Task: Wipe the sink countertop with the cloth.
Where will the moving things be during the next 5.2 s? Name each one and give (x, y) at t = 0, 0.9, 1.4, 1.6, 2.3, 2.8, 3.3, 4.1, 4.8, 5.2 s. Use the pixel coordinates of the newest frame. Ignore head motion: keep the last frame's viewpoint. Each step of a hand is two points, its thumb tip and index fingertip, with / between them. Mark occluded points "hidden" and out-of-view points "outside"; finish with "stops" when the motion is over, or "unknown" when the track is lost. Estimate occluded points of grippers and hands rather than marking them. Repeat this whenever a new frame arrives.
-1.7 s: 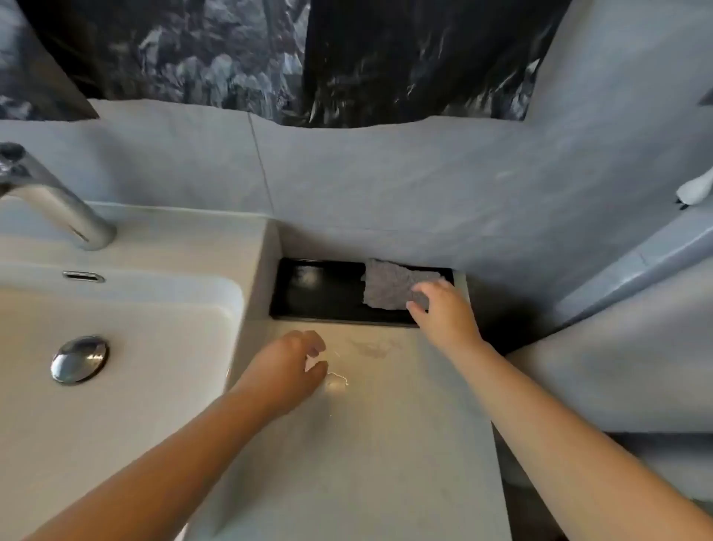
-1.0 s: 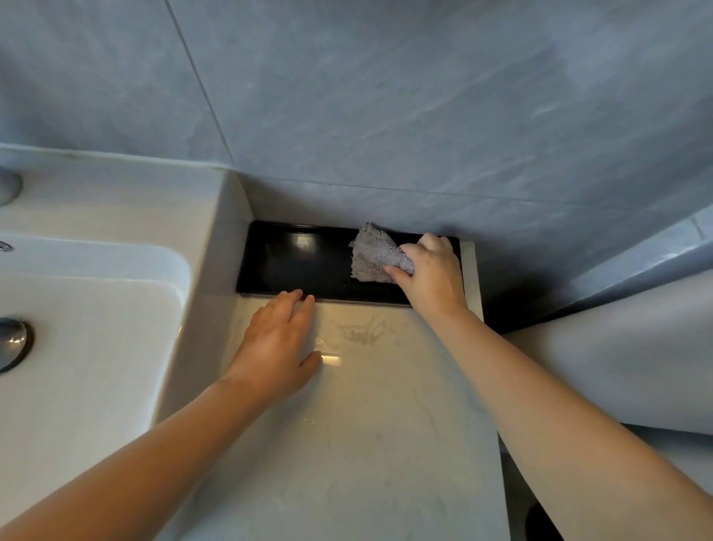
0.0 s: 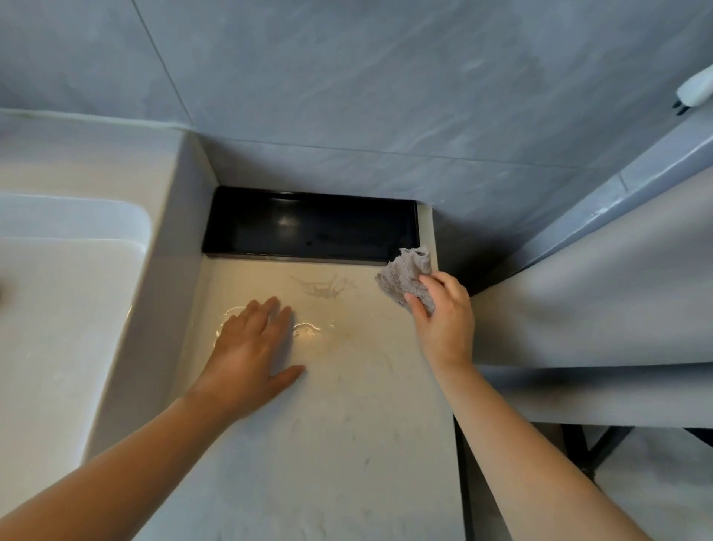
small gray cloth: (405, 279) (394, 278) (347, 307) (325, 361) (310, 295) (299, 289) (270, 324) (241, 287) (229, 330) (209, 276)
left hand: (305, 363)/(286, 301) (305, 386)/(281, 302) (301, 382)/(277, 302) (276, 400)/(249, 330) (262, 427)/(219, 349) (263, 422)/(216, 346) (262, 423)/(211, 351) (239, 457)/(212, 418) (246, 459)/(213, 417) (246, 460)/(213, 416)
right hand: (410, 295)/(423, 276) (395, 287)/(410, 263) (353, 317)/(359, 297) (332, 367)/(335, 349) (319, 305)/(324, 287) (308, 294)/(313, 275) (284, 331)/(281, 313) (248, 291)/(252, 267) (242, 337)/(245, 315) (213, 282)/(215, 272)

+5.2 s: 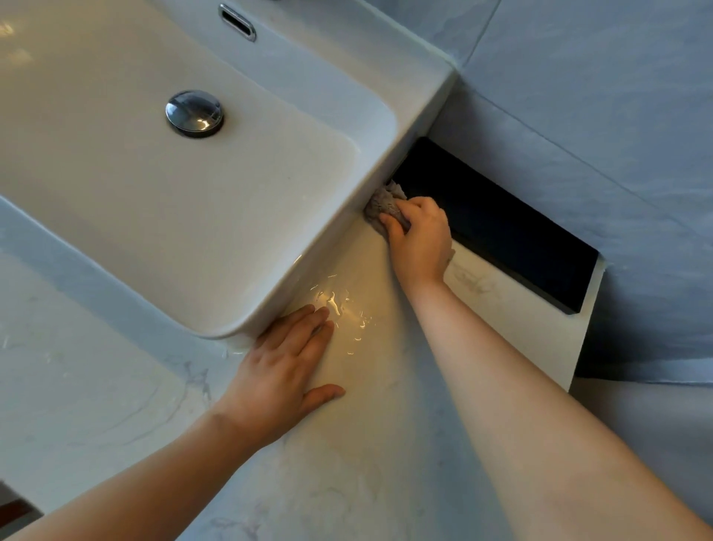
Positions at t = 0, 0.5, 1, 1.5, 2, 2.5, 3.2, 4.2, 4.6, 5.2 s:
small gray cloth: (385, 207) (363, 239) (347, 312) (352, 245) (307, 320) (370, 292) (405, 319) (447, 370) (416, 458) (483, 452)
left hand: (341, 387)/(321, 330) (341, 386)/(321, 330) (306, 418)/(284, 366) (308, 420)/(286, 369) (308, 420)/(284, 368) (307, 420)/(282, 372) (304, 421)/(281, 370) (337, 497)/(310, 428) (337, 506)/(311, 429) (340, 508)/(314, 429)
right hand: (384, 215)/(387, 208) (364, 247)/(370, 234) (355, 315)/(358, 305) (339, 257)/(352, 243) (306, 330)/(308, 316) (368, 303)/(374, 284) (402, 326)/(409, 306) (446, 381)/(454, 359) (417, 470)/(425, 439) (480, 472)/(493, 445)

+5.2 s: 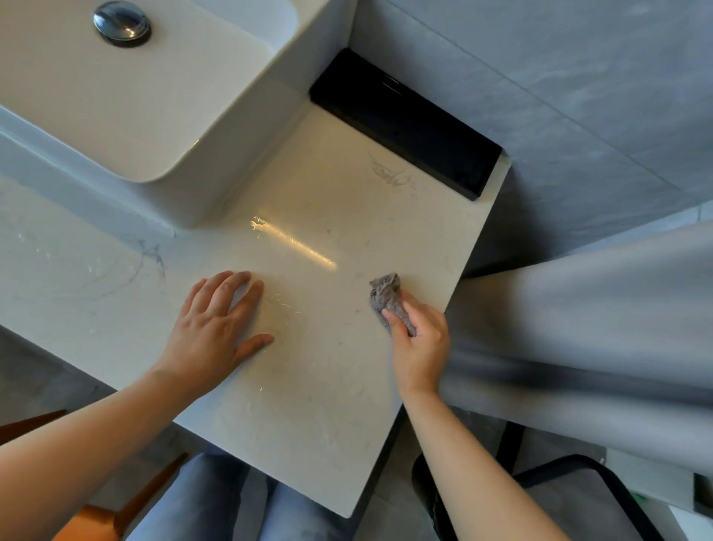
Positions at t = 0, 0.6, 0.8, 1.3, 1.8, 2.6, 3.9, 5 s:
small gray cloth: (389, 300) (393, 285) (376, 288) (328, 291) (300, 276) (302, 226) (225, 271) (161, 288)
left hand: (271, 334)/(253, 290) (273, 337)/(254, 289) (272, 332)/(255, 289) (206, 327)/(191, 286) (186, 329)/(177, 283) (188, 331)/(178, 282) (186, 331)/(175, 281) (133, 369)/(131, 325)
right hand: (387, 314)/(397, 294) (390, 291)/(398, 276) (372, 302)/(383, 282) (325, 299)/(337, 279) (298, 293)/(305, 268) (297, 230)/(308, 216) (224, 284)/(232, 258) (161, 294)/(165, 271)

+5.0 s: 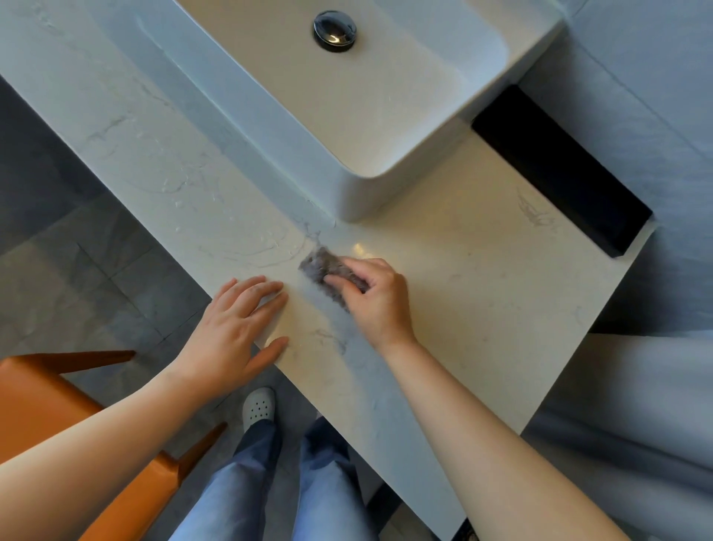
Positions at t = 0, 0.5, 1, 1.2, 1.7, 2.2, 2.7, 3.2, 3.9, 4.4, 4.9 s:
small gray cloth: (328, 272) (419, 266) (472, 357) (521, 414) (507, 385) (433, 487) (503, 401) (420, 454) (444, 384) (358, 462) (460, 341)
left hand: (288, 340)/(284, 298) (289, 343)/(282, 301) (329, 378)/(332, 342) (360, 418)/(366, 377) (377, 441)/(370, 375) (375, 448)/(369, 376) (375, 449)/(371, 375) (353, 442)/(354, 384) (326, 408)/(327, 346) (314, 402)/(324, 345) (313, 398)/(323, 345)
right hand: (328, 278)/(334, 258) (412, 282)/(423, 264) (468, 355)/(475, 339) (523, 403)/(530, 388) (502, 397)/(507, 396) (431, 505)/(444, 478) (500, 408)/(500, 403) (414, 471)/(424, 452) (440, 393)/(455, 381) (355, 472)/(366, 445) (457, 347)/(469, 341)

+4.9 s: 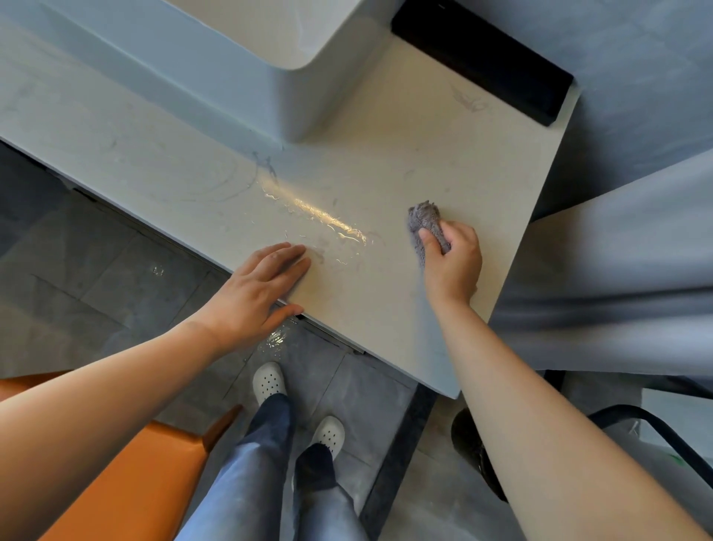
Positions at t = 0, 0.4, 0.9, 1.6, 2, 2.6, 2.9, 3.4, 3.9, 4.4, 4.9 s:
small gray cloth: (427, 226) (360, 271) (359, 307) (374, 212) (313, 270) (367, 209) (360, 180) (281, 267) (325, 223) (309, 177) (239, 278)
left hand: (303, 305)/(301, 260) (303, 306)/(302, 262) (296, 301)/(300, 261) (294, 302)/(300, 260) (251, 291)/(247, 262) (247, 268)/(230, 232) (246, 268)/(230, 232) (244, 268)/(231, 235) (210, 244)/(197, 213) (209, 246)/(196, 212) (196, 243)/(195, 212)
right hand: (425, 231)/(435, 225) (359, 281)/(370, 266) (357, 307)/(362, 295) (374, 215)/(386, 204) (315, 279)/(321, 262) (366, 206)/(371, 203) (359, 182)/(370, 178) (285, 275)/(290, 255) (326, 221)/(331, 218) (305, 182)/(318, 175) (239, 282)/(243, 262)

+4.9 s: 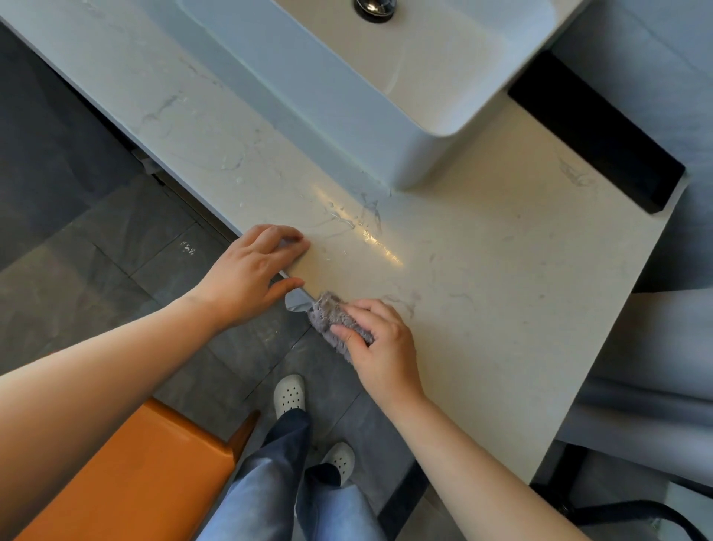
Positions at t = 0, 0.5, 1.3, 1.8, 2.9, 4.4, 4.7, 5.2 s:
small gray cloth: (335, 320) (429, 209) (326, 280) (391, 197) (343, 205) (347, 169) (306, 187) (265, 250)
left hand: (302, 278)/(299, 243) (301, 277)/(302, 244) (271, 242)/(268, 215) (270, 252)/(251, 216) (251, 252)/(250, 217) (248, 254)/(251, 218) (215, 227)/(210, 197) (202, 217)/(193, 185)
right hand: (336, 325)/(341, 304) (430, 206)/(433, 203) (330, 291)/(334, 271) (392, 201)/(398, 192) (347, 212)/(358, 196) (346, 174)/(358, 157) (307, 196)/(319, 178) (273, 248)/(271, 223)

